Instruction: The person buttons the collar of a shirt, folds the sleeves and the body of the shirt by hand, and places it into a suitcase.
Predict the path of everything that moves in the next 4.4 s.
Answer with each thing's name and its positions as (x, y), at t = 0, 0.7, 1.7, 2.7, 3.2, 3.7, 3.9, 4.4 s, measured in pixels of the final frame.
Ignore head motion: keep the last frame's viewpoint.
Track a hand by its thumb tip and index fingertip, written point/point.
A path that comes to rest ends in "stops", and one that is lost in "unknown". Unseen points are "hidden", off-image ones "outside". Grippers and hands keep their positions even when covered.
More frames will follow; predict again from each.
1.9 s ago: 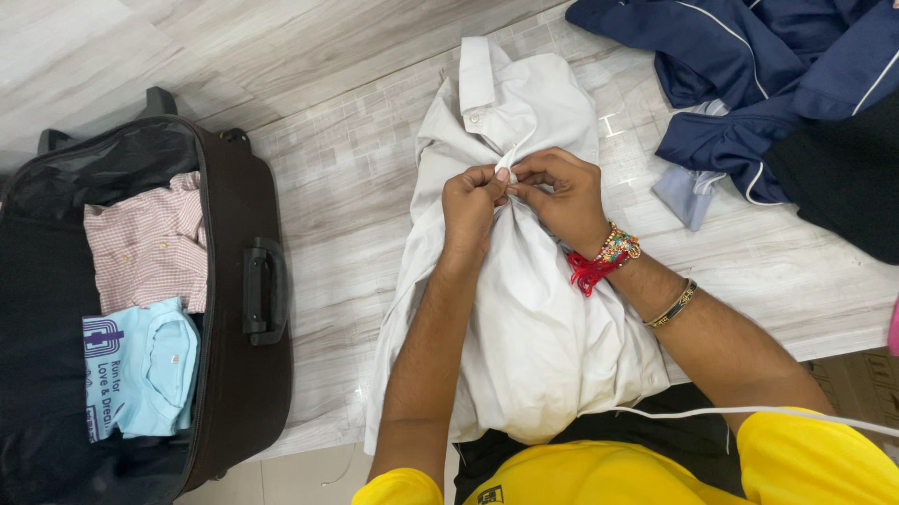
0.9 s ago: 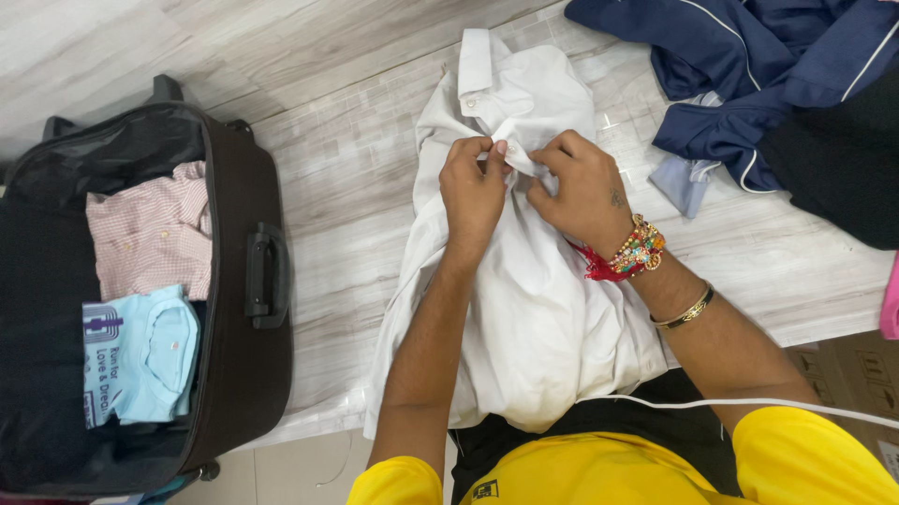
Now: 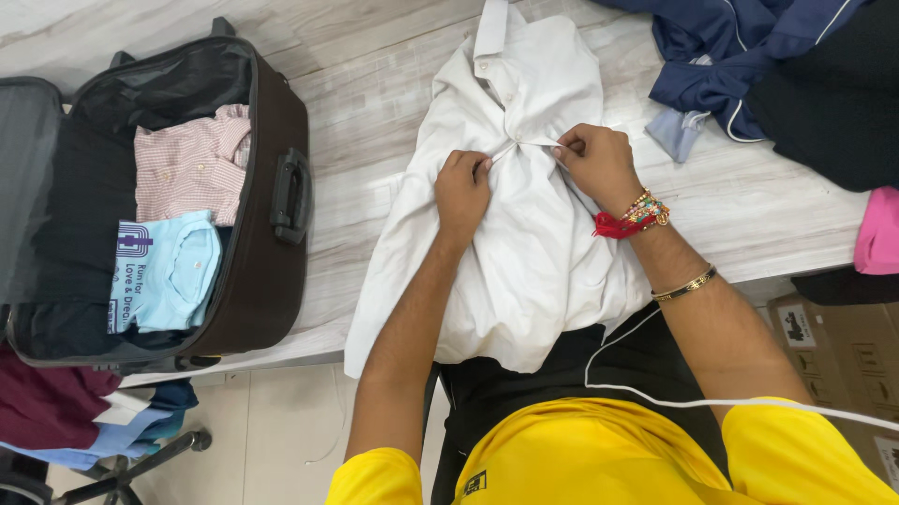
white collared shirt: (515, 199) (506, 205) (504, 191) (495, 128) stops
left hand: (486, 162)/(485, 160) (490, 184)/(485, 182) (508, 139)/(503, 144) (492, 67)/(490, 65) stops
right hand: (555, 150)/(563, 143) (514, 191)/(527, 180) (518, 137)/(528, 136) (503, 56)/(516, 54) (494, 70)/(510, 60) (500, 61)/(514, 57) (500, 63)/(512, 59) (512, 66)/(511, 56)

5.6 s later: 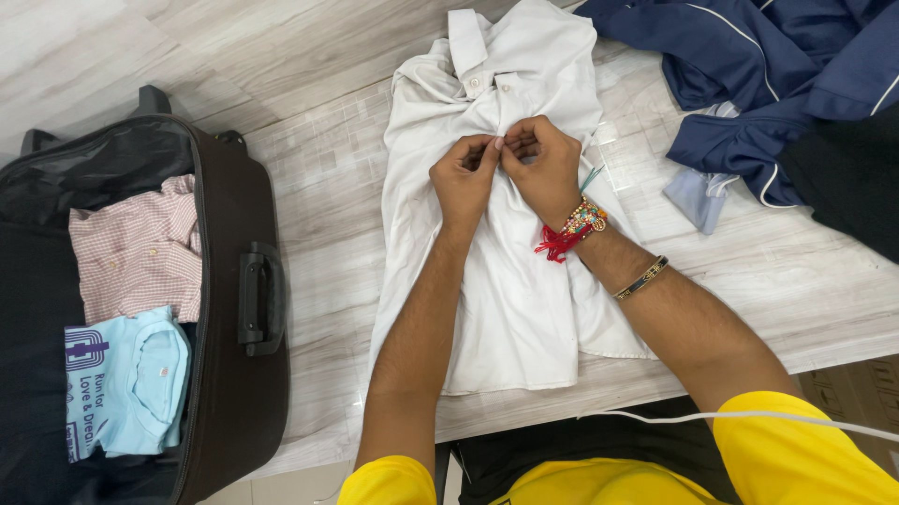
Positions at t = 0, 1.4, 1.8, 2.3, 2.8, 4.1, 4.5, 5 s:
right hand: (500, 142)/(512, 134) (499, 142)/(504, 134) (505, 140)/(511, 132) (503, 142)/(511, 132) (500, 150)/(506, 137) (509, 142)/(510, 130) (507, 146)/(511, 131) (520, 132)/(532, 125)

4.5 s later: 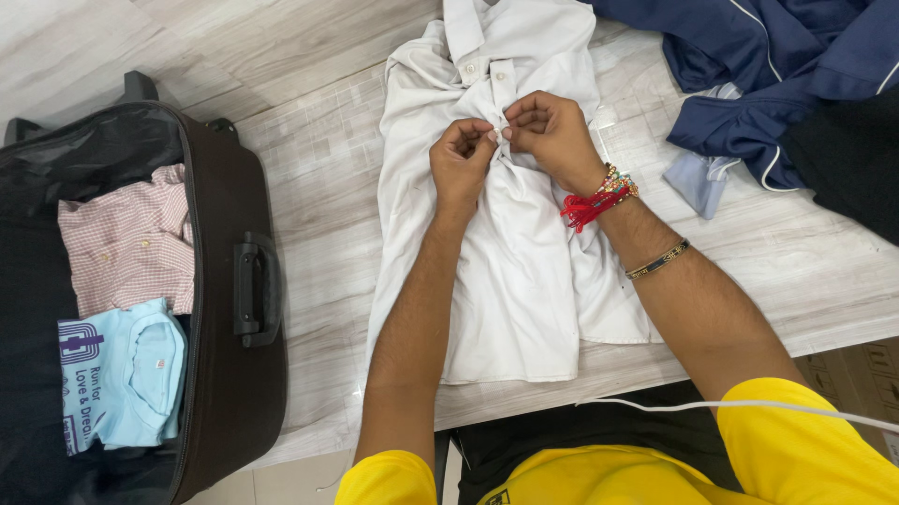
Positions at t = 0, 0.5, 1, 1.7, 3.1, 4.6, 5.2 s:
white collared shirt: (500, 189) (500, 190) (498, 189) (500, 188) (498, 190) (506, 213) (507, 201)
left hand: (494, 133)/(490, 128) (489, 132)/(485, 127) (491, 131)/(487, 126) (494, 132)/(493, 126) (486, 132)/(471, 124) (495, 237)/(491, 235) (502, 226)/(499, 222)
right hand: (504, 132)/(508, 117) (517, 118)/(529, 110) (504, 130)/(512, 112) (504, 135)/(509, 110) (494, 139)/(499, 131) (554, 210)/(555, 194) (513, 229)/(523, 208)

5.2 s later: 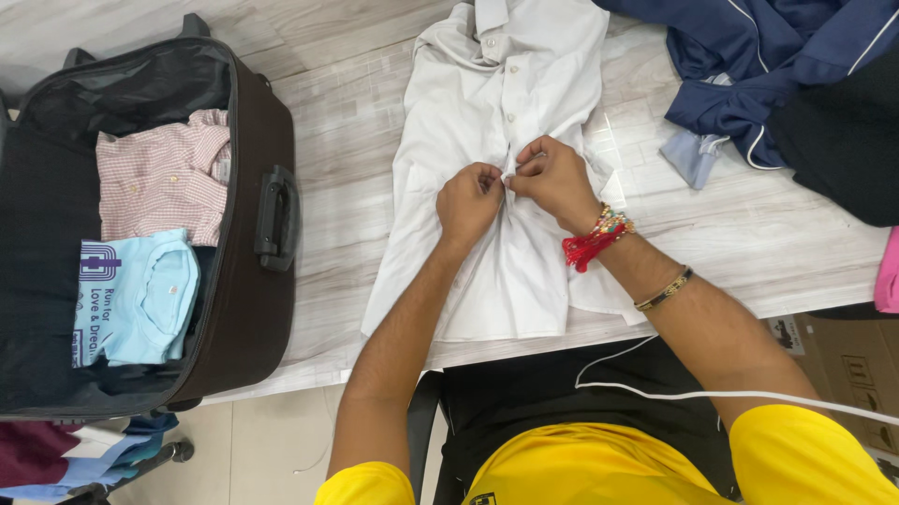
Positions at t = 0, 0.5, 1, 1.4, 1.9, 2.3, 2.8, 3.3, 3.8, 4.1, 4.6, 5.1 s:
white collared shirt: (506, 157) (498, 126) stops
left hand: (499, 181)/(496, 179) (491, 122)/(488, 125) (493, 120)/(489, 121) (498, 123)/(494, 125) (500, 124)/(496, 126) (495, 127)/(494, 128) (493, 121)/(489, 123) (498, 124)/(494, 127) (495, 124)/(493, 126) (500, 128)/(496, 128) stops
right hand: (508, 181)/(520, 164) (507, 125)/(525, 116) (507, 124)/(526, 115) (509, 124)/(526, 116) (510, 125)/(525, 116) (507, 126)/(523, 115) (506, 126)/(525, 114) (506, 126)/(522, 114) (508, 130)/(519, 107) (503, 130)/(517, 108) (503, 126)/(514, 114) (507, 129)/(514, 119)

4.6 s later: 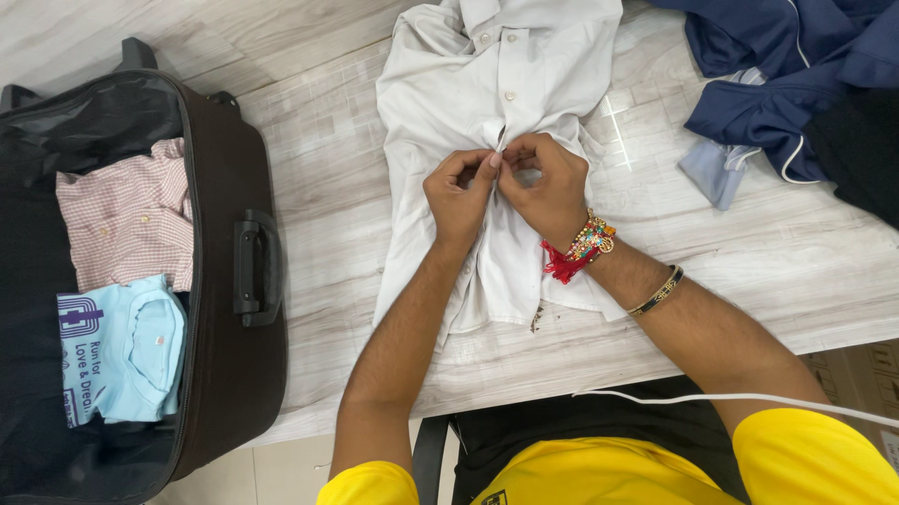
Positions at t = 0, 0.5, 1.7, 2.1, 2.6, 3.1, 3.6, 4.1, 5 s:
white collared shirt: (499, 146) (498, 148) (497, 148) (495, 148) (497, 153) (497, 165) (498, 170) (493, 156) (488, 149)
left hand: (493, 157)/(491, 155) (496, 160)/(495, 156) (494, 156)/(495, 163) (494, 155)/(494, 163) (488, 150)/(494, 153) (479, 178)/(480, 179) (499, 238)/(491, 233) (491, 190)/(484, 190) (487, 187)/(483, 187)
right hand: (500, 159)/(512, 145) (505, 160)/(512, 148) (499, 165)/(507, 153) (497, 168)/(500, 157) (525, 132)/(521, 146) (539, 209)/(545, 207) (538, 203)/(540, 204) (500, 194)/(510, 189) (507, 193)/(499, 191)

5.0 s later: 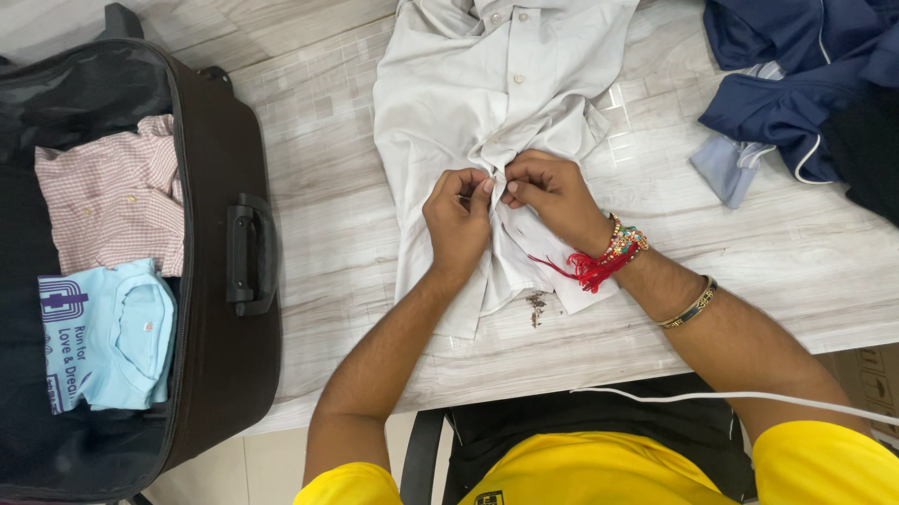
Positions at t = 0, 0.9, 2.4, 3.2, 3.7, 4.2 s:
white collared shirt: (492, 140) (493, 142) (498, 156) (502, 204) (515, 225) (534, 243)
left hand: (490, 180)/(485, 180) (494, 182)/(494, 186) (483, 173)/(483, 164) (499, 305)/(497, 300) (508, 315)/(501, 317) (571, 329)/(560, 325)
right hand: (510, 186)/(501, 184) (498, 195)/(506, 190) (521, 238)/(538, 231) (550, 278)/(559, 275) (598, 279)/(588, 278) (580, 333)/(580, 327)

